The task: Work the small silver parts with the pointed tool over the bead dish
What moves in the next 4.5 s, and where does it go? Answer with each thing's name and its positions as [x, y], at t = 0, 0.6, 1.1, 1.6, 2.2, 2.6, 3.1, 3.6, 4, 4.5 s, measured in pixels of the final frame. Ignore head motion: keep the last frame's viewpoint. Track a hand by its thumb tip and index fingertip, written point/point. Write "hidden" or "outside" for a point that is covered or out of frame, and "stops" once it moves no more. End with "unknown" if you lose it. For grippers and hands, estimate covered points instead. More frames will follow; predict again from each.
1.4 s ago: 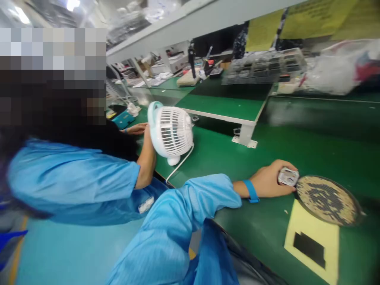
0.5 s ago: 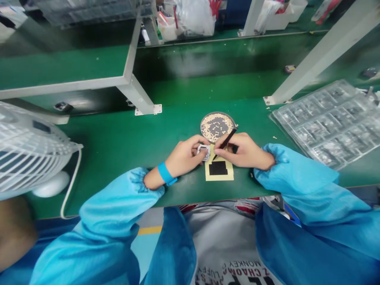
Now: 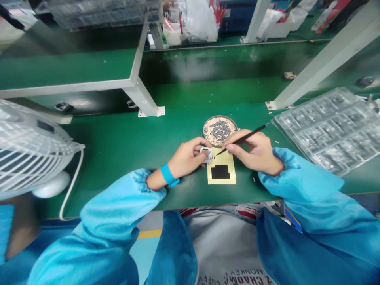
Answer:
black tweezers: [242, 139] [237, 146] [235, 145] [234, 147] [234, 137] [233, 141] [231, 136] [313, 112] [360, 88] [315, 101]
small silver-white housing: [206, 154] [206, 153] [206, 153] [206, 152] [207, 151] [206, 151] [208, 153] [201, 145] [201, 144] [204, 147]
left hand: [210, 153]/[210, 148] [208, 150]/[209, 145] [210, 150]/[210, 145] [210, 150]/[209, 144] [211, 147]/[212, 141] [211, 145]/[212, 140] [212, 147]/[213, 142] [210, 149]/[205, 132] [210, 145]/[203, 137] [213, 149]/[210, 140]
right hand: [225, 148]/[225, 146] [221, 152]/[219, 148] [221, 152]/[218, 149] [220, 153]/[217, 149] [221, 144]/[221, 142] [220, 149]/[219, 146] [226, 146]/[222, 147] [302, 114]/[288, 130] [350, 98]/[356, 97] unknown

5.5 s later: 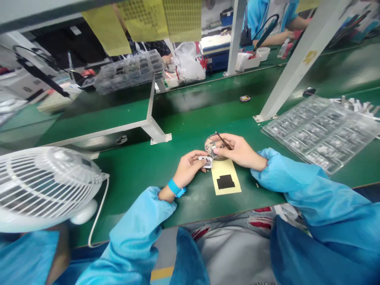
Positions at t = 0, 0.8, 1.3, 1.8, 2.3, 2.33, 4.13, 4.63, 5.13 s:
black tweezers: [224, 142] [222, 146] [222, 145] [222, 145] [223, 147] [221, 147] hidden hidden [232, 144]
small silver-white housing: [205, 162] [205, 155] [207, 154] [207, 155] [207, 154] [208, 155] [210, 159] [210, 157] [198, 147]
small silver circuit board: [213, 149] [207, 152] [208, 153] [208, 153] [208, 153] [209, 154] [208, 160] [209, 158] [197, 148]
left hand: [210, 160]/[208, 156] [199, 152]/[204, 147] [210, 161]/[205, 147] [208, 161]/[207, 148] [210, 161]/[207, 149] [210, 161]/[208, 149] [211, 165]/[210, 155] [207, 162]/[208, 153] [196, 152]/[195, 144]
right hand: [214, 153]/[212, 145] [209, 157]/[213, 159] [210, 154]/[215, 157] [210, 153]/[215, 157] [208, 158]/[209, 150] [207, 159]/[209, 151] unknown

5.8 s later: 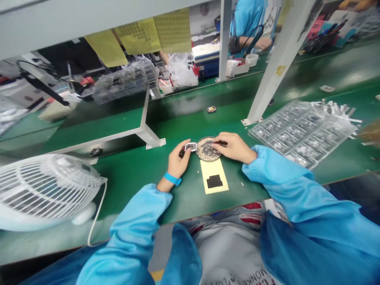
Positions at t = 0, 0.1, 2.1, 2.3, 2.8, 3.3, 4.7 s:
black tweezers: [218, 142] [221, 136] [235, 126] [239, 128] [229, 130] [216, 157] [223, 157]
small silver-white housing: [191, 147] [188, 140] [166, 127] stops
small silver-white housing: hidden hidden hidden [246, 102] [201, 139] [191, 162] [204, 168]
left hand: [189, 148]/[190, 140] [186, 140]/[186, 133] [271, 103]/[268, 99] [256, 95]/[250, 103] [200, 136]/[205, 137] [193, 160]/[196, 157] [207, 165]/[204, 162]
right hand: [213, 145]/[212, 145] [218, 138]/[217, 138] [230, 126]/[236, 133] [233, 125]/[240, 134] [220, 136]/[220, 136] [210, 167]/[212, 164] [213, 165]/[209, 163]

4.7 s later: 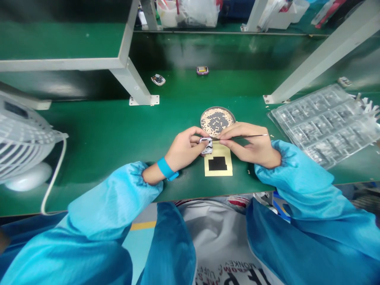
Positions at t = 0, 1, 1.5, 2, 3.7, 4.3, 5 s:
black tweezers: [242, 137] [243, 139] [243, 134] [248, 136] hidden outside [231, 111]
small silver-white housing: [206, 146] [210, 145] [210, 146] [205, 138] [203, 138] [204, 140] [202, 136]
left hand: [211, 143]/[207, 137] [216, 147]/[212, 136] [217, 148]/[212, 136] [212, 139]/[206, 130] [215, 142]/[205, 131] [215, 141]/[206, 133] [208, 128]/[206, 126]

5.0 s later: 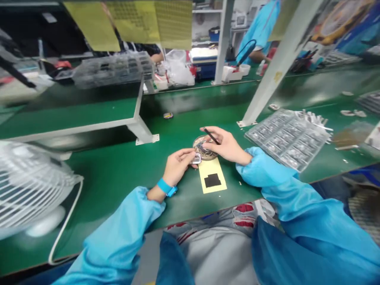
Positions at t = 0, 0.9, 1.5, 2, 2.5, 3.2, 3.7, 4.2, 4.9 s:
black tweezers: [211, 137] [208, 148] [209, 147] [209, 147] [211, 146] [212, 147] [210, 146] [211, 145] [208, 150]
small silver circuit board: [201, 147] [198, 152] [199, 153] [200, 153] [199, 153] [201, 154] [201, 153] [198, 154] [198, 155]
left hand: [198, 151]/[197, 150] [197, 162]/[197, 145] [201, 161]/[197, 145] [201, 161]/[199, 147] [202, 160]/[198, 147] [199, 157]/[199, 149] [203, 157]/[201, 151] [199, 157]/[200, 149] [197, 157]/[199, 152]
right hand: [204, 145]/[201, 136] [201, 156]/[203, 162] [202, 156]/[205, 161] [202, 155]/[206, 161] [201, 156]/[203, 150] [200, 156]/[201, 150] [197, 156]/[201, 154] [201, 154]/[201, 146] [203, 155]/[202, 152]

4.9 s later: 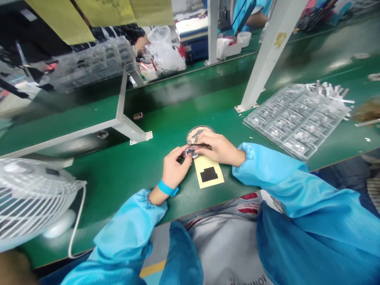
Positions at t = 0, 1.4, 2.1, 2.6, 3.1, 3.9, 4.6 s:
black tweezers: [201, 145] [225, 128] [328, 157] [292, 157] [318, 145] [341, 157] [332, 259]
small silver-white housing: [191, 152] [157, 114] stops
clear plastic compartment tray: [297, 120] [297, 120] [303, 115] [297, 124] [294, 120] [302, 118] [290, 164]
left hand: [191, 154]/[193, 147] [180, 126]/[173, 120] unknown
right hand: [196, 152]/[195, 148] [221, 130]/[219, 129] [310, 161]/[320, 152] [285, 161]/[291, 151] [307, 152]/[314, 144] [323, 159]/[318, 146] [310, 240]/[327, 246]

